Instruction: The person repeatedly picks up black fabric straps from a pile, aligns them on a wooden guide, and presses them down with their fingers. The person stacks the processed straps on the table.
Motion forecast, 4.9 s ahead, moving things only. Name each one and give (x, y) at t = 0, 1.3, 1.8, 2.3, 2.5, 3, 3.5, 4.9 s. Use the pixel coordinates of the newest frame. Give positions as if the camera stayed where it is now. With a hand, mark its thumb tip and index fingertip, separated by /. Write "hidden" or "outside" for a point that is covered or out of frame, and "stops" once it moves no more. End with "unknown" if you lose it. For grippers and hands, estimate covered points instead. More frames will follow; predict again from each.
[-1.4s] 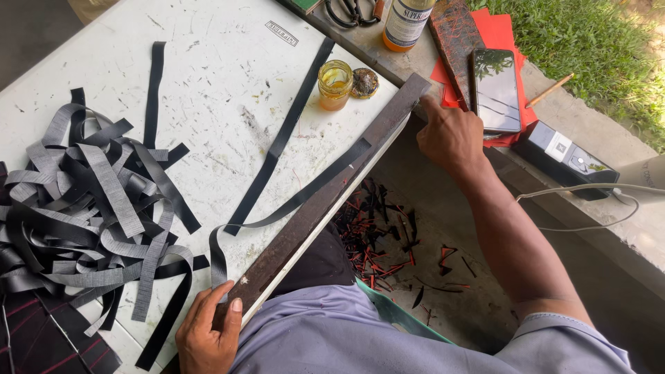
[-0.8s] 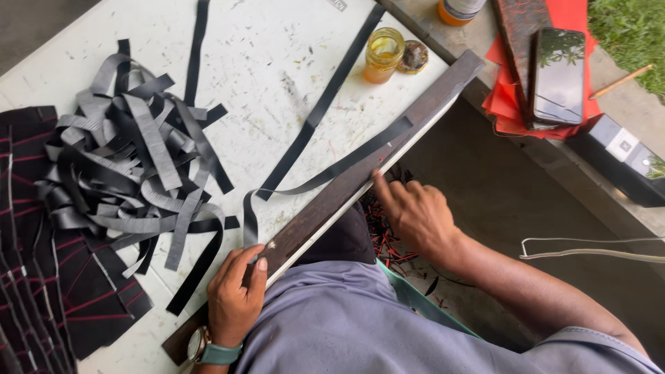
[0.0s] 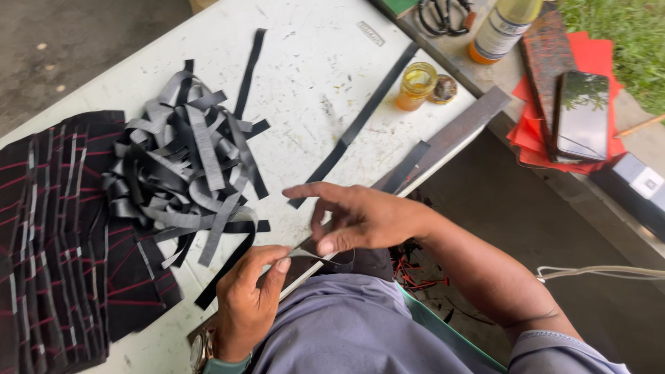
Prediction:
black fabric strap: (348, 239) (401, 186) (404, 189) (405, 192) stops
left hand: (285, 257)/(279, 249) (309, 255)/(305, 254) (323, 247)/(309, 252) (324, 248)/(315, 244) (322, 249)/(313, 246) (324, 253)/(309, 245) stops
right hand: (319, 252)/(284, 191) (508, 102)/(507, 98) (496, 116)/(509, 101) (465, 117)/(462, 78) (457, 106)/(444, 75) (448, 191)/(426, 149) (402, 238)/(377, 207) (420, 122)/(417, 95)

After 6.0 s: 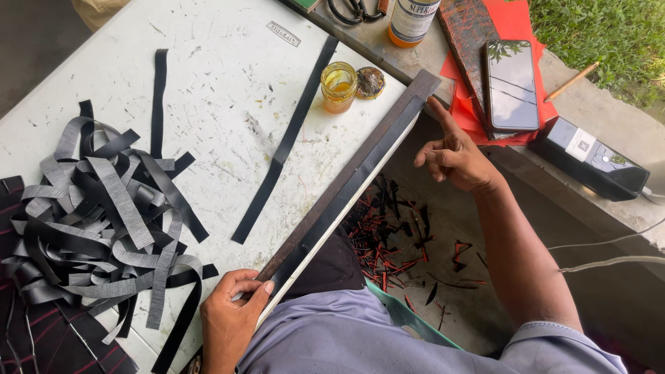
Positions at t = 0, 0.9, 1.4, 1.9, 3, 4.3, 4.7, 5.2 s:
black fabric strap: (348, 193) (339, 197) (335, 201) (340, 203) (337, 201) (333, 207) (346, 195) (347, 196)
right hand: (433, 156)/(431, 102) (397, 212)/(386, 151) (377, 129)/(378, 100) (358, 100)/(353, 86) (351, 288)/(323, 227) (330, 300)/(290, 292) (426, 91)/(422, 47) (429, 95)/(430, 54)

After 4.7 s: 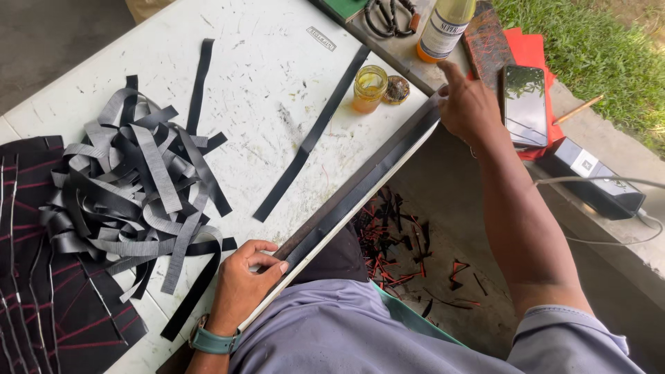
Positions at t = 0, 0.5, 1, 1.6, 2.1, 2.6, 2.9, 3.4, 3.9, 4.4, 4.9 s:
black fabric strap: (364, 186) (364, 187) (318, 121) (309, 127) (310, 130) (312, 129) (312, 130) (307, 131) (312, 136) stops
black fabric strap: (216, 260) (216, 260) hidden hidden hidden hidden hidden hidden (205, 222) (234, 238) (221, 211)
left hand: (285, 265)/(276, 249) (284, 268)/(276, 255) (240, 231)/(225, 224) (255, 206)/(237, 196) (256, 209)/(238, 194) (256, 211)/(241, 197) (256, 211)/(240, 197) (256, 213)/(235, 199) (195, 211)/(191, 198) (219, 230)/(212, 226) (192, 228)/(188, 220)
right hand: (443, 101)/(443, 60) (446, 104)/(449, 67) (395, 7)/outside (360, 38)/(362, 17) (361, 43)/(362, 21) (363, 43)/(364, 24) (361, 46)/(362, 28) (355, 39)/(355, 11) (328, 82)/(333, 45) (226, 262)/(219, 182) (326, 206)/(298, 156)

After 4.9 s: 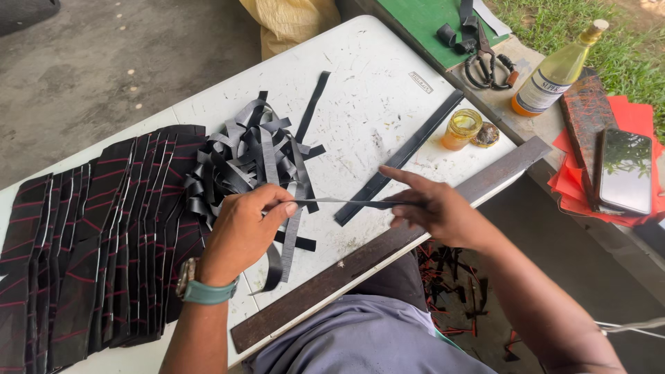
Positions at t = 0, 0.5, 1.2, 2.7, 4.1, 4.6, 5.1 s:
black fabric strap: (312, 201) (386, 234) (389, 245) (430, 212) (420, 216) (432, 207) (433, 209)
left hand: (293, 205)/(290, 199) (350, 258)/(350, 255) (347, 266)/(347, 257) (355, 259)/(345, 261) stops
right hand: (398, 213)/(383, 168) (474, 191)/(475, 140) (487, 210)/(481, 179) (518, 155)/(531, 132) (455, 179)/(484, 128) (494, 170)/(520, 129) (516, 159)/(541, 128)

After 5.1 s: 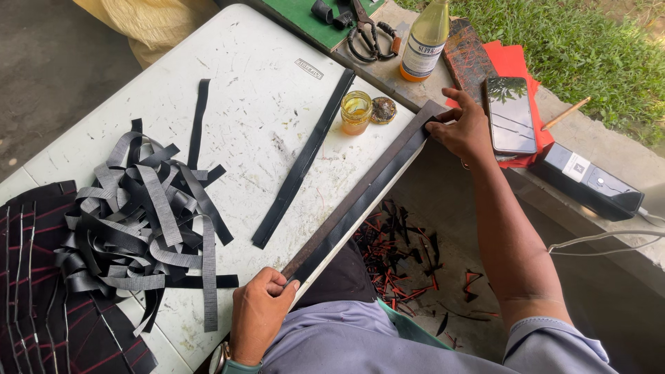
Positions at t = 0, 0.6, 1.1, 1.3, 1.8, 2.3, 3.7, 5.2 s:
right hand: (428, 129)/(445, 92) (427, 132)/(446, 94) (338, 279)/(320, 241) (345, 263)/(331, 219) (382, 195)/(384, 155) (379, 133)/(377, 93) (445, 163)/(444, 115) (390, 250)/(368, 206)

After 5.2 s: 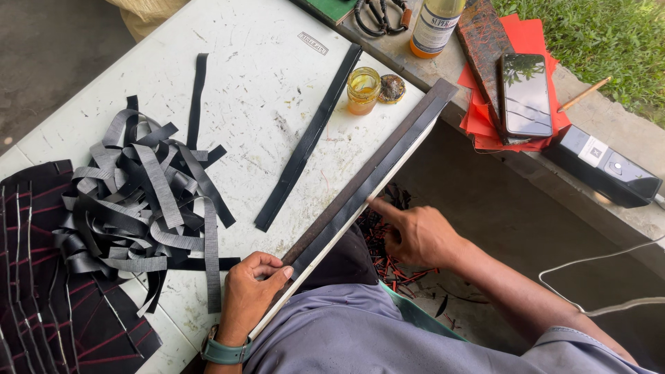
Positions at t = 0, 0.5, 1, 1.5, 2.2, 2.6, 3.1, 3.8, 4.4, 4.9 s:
right hand: (395, 236)/(374, 191) (396, 232)/(379, 188) (391, 115)/(388, 92) (380, 99)/(372, 85) (374, 266)/(373, 193) (364, 285)/(339, 231) (351, 288)/(327, 244) (321, 301)/(293, 280) (330, 296)/(301, 270) (321, 302)/(292, 282)

